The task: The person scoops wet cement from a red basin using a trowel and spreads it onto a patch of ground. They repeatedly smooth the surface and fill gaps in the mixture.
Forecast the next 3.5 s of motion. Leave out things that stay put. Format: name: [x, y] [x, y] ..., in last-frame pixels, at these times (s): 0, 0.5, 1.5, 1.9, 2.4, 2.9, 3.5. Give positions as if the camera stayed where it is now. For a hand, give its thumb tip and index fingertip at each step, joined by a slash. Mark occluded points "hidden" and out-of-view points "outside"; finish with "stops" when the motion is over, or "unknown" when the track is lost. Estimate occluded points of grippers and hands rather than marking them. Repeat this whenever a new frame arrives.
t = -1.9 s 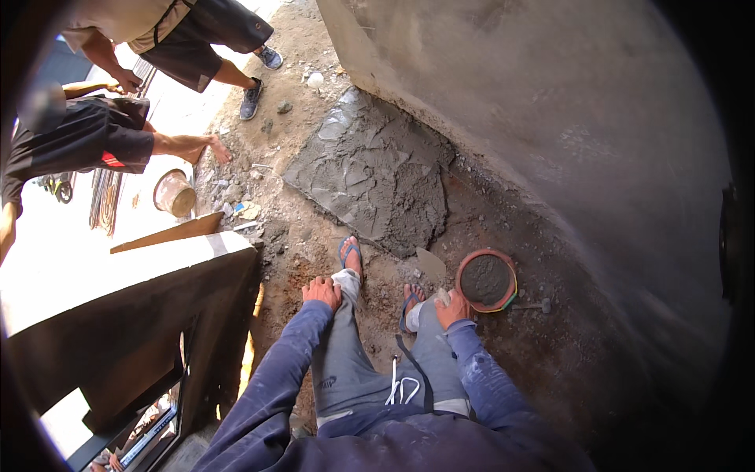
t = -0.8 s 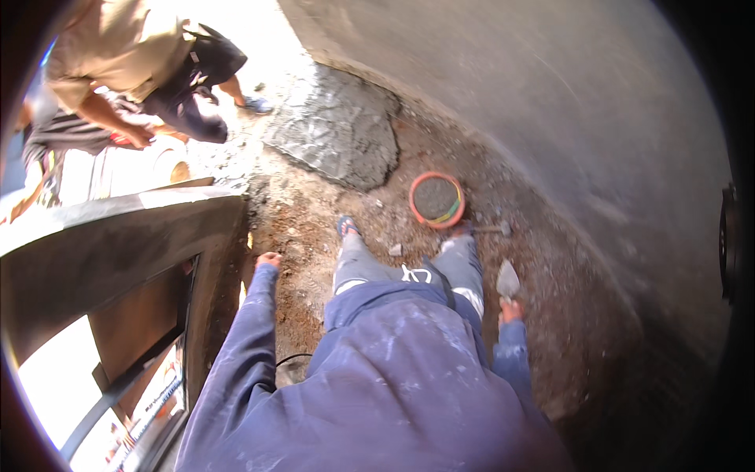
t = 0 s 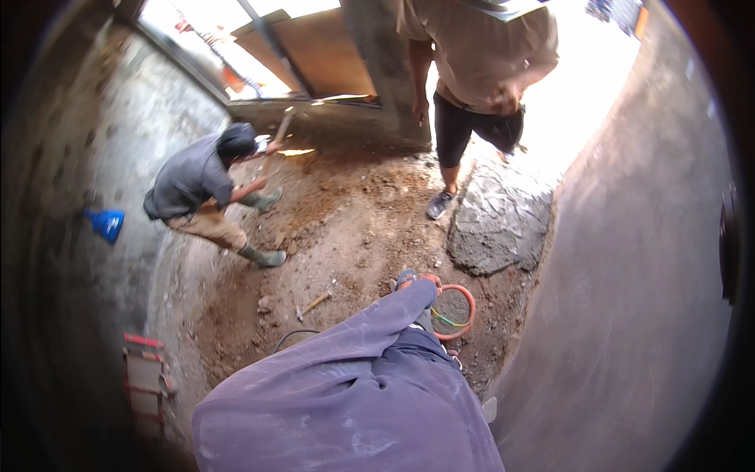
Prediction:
metal trowel: [490, 411] [516, 381] [497, 402] [439, 407] [413, 336] [420, 288] [420, 296]
left hand: [440, 294]/[439, 290] [408, 306]/[405, 303] [436, 326]/[434, 318] [428, 305]/[427, 299] [392, 244]/[392, 247] [381, 209]/[380, 215] [361, 167]/[357, 167]
right hand: [485, 412]/[482, 415] [509, 397]/[509, 398] [489, 407]/[485, 412] [431, 406]/[424, 410] [396, 331]/[388, 334] [408, 281]/[402, 288] [412, 289]/[410, 298]

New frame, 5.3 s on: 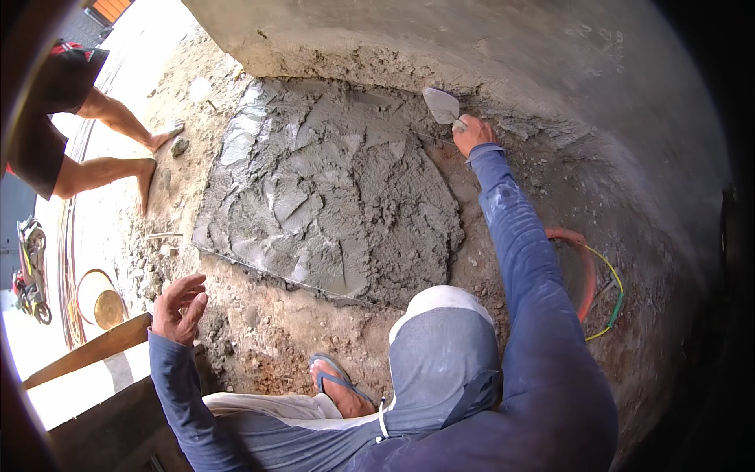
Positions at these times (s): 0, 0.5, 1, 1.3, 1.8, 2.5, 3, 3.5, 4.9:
metal trowel: [447, 112] [403, 118] [378, 100] [364, 93] [387, 97] [466, 128] [447, 136] [391, 162] [410, 165]
left hand: [203, 295]/[203, 278] [202, 348]/[197, 323] [214, 353]/[207, 328] [228, 350]/[222, 326] [233, 350]/[226, 325] [221, 363]/[214, 337] [241, 350]/[235, 322] [244, 360]/[239, 332] [277, 276]/[270, 257]
right hand: [461, 129]/[464, 119] [416, 129]/[422, 128] [380, 109]/[388, 109] [372, 111]/[380, 109] [401, 92]/[403, 88] [474, 133]/[483, 134] [448, 140]/[449, 144] [407, 159]/[407, 163] [422, 172]/[425, 173]

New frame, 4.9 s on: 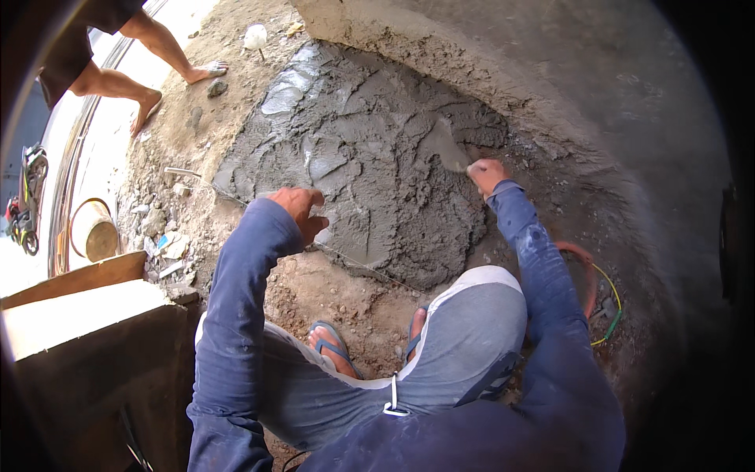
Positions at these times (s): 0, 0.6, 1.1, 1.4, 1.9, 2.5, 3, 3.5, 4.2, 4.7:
metal trowel: [455, 157] [520, 226] [569, 297] [549, 294] [550, 306] [443, 248] [469, 195] [446, 181] [460, 169] [559, 248]
left hand: [326, 223]/[319, 204] [320, 186]/[311, 171] [311, 188]/[308, 172] [323, 185]/[319, 170] [306, 185]/[302, 171] [342, 187]/[334, 170] [343, 192]/[337, 174] [370, 197]/[364, 180] [323, 197]/[318, 180] [282, 183]/[276, 171]
right hand: [465, 166]/[466, 167] [524, 259]/[534, 248] [564, 317]/[572, 312] [543, 308]/[544, 305] [548, 313]/[545, 310] [453, 259]/[444, 264] [470, 211]/[470, 214] [459, 194]/[466, 186] [470, 176]/[472, 183] [561, 281]/[571, 269]

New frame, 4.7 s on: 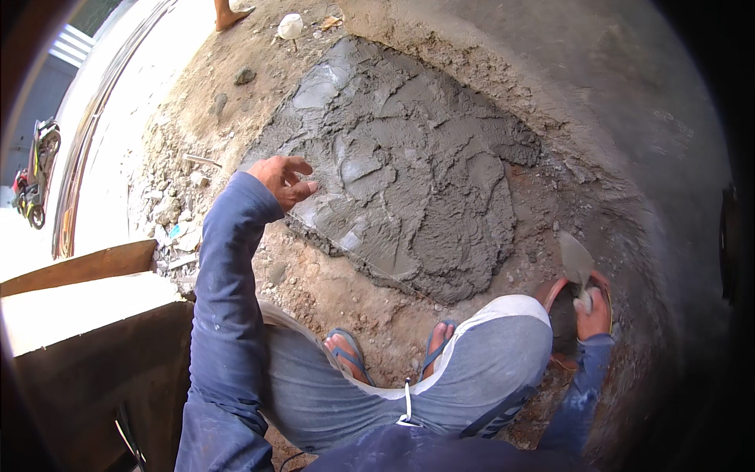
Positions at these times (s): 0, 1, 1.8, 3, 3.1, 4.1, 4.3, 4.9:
metal trowel: [579, 271] [578, 339] [565, 334] [555, 332] [554, 331] [546, 341] [568, 348] [563, 343]
left hand: [315, 187]/[307, 173] [307, 177]/[305, 160] [319, 214]/[318, 191] [366, 224]/[361, 201] [368, 222]/[364, 199] [345, 150]/[344, 131] [329, 153]/[328, 135] [379, 173]/[381, 154]
right hand: [578, 305]/[588, 293] [574, 359]/[581, 352] [559, 346]/[565, 338] [550, 340]/[558, 335] [548, 339]/[555, 335] [544, 348]/[543, 343] [558, 360]/[567, 354] [555, 357]/[563, 348]

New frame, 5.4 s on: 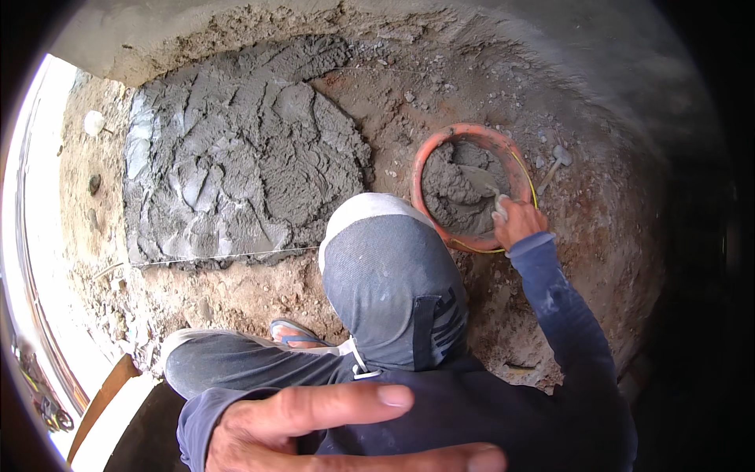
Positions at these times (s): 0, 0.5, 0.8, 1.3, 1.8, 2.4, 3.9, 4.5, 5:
metal trowel: [490, 188] [458, 198] [457, 203] [458, 205] [494, 204] [286, 94] [223, 121] [181, 178] [218, 175]
left hand: outside/[505, 453] [331, 332]/[288, 204] [136, 191]/[108, 131] [69, 200]/[51, 172] [61, 244]/[47, 231] [80, 347]/[69, 336] [72, 382]/[87, 372] [166, 230]/[164, 226] [93, 224]/[86, 227]
right hand: [497, 213]/[503, 204] [455, 202]/[464, 200] [455, 206]/[456, 205] [467, 211]/[461, 209] [506, 208]/[499, 211] [298, 90]/[302, 101] [220, 121]/[227, 128] [185, 169]/[193, 167] [221, 168]/[235, 173]

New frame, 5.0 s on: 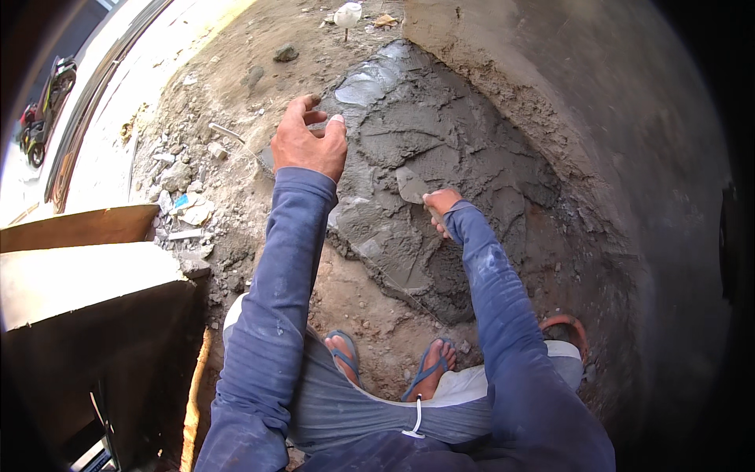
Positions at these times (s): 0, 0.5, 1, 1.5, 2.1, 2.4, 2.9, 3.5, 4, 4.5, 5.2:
metal trowel: [419, 192] [495, 176] [453, 219] [463, 211] [469, 203] [477, 211] [469, 208] [417, 146] [458, 232] [465, 225] [574, 394]
left hand: [338, 115]/[316, 102] [352, 102]/[327, 89] [361, 99]/[336, 86] [370, 99]/[345, 84] [370, 104]/[346, 86] [371, 100]/[348, 84] [367, 99]/[343, 85] [353, 99]/[326, 84] [360, 101]/[335, 86] [348, 82]/[339, 83] [413, 208]/[402, 186]
right hand: [430, 193]/[431, 205] [479, 183]/[477, 196] [462, 216]/[459, 229] [473, 215]/[480, 224] [485, 213]/[492, 216] [489, 216]/[494, 209] [481, 211]/[491, 208] [429, 154]/[436, 156] [468, 236]/[474, 234] [472, 239]/[479, 235] [583, 403]/[591, 400]

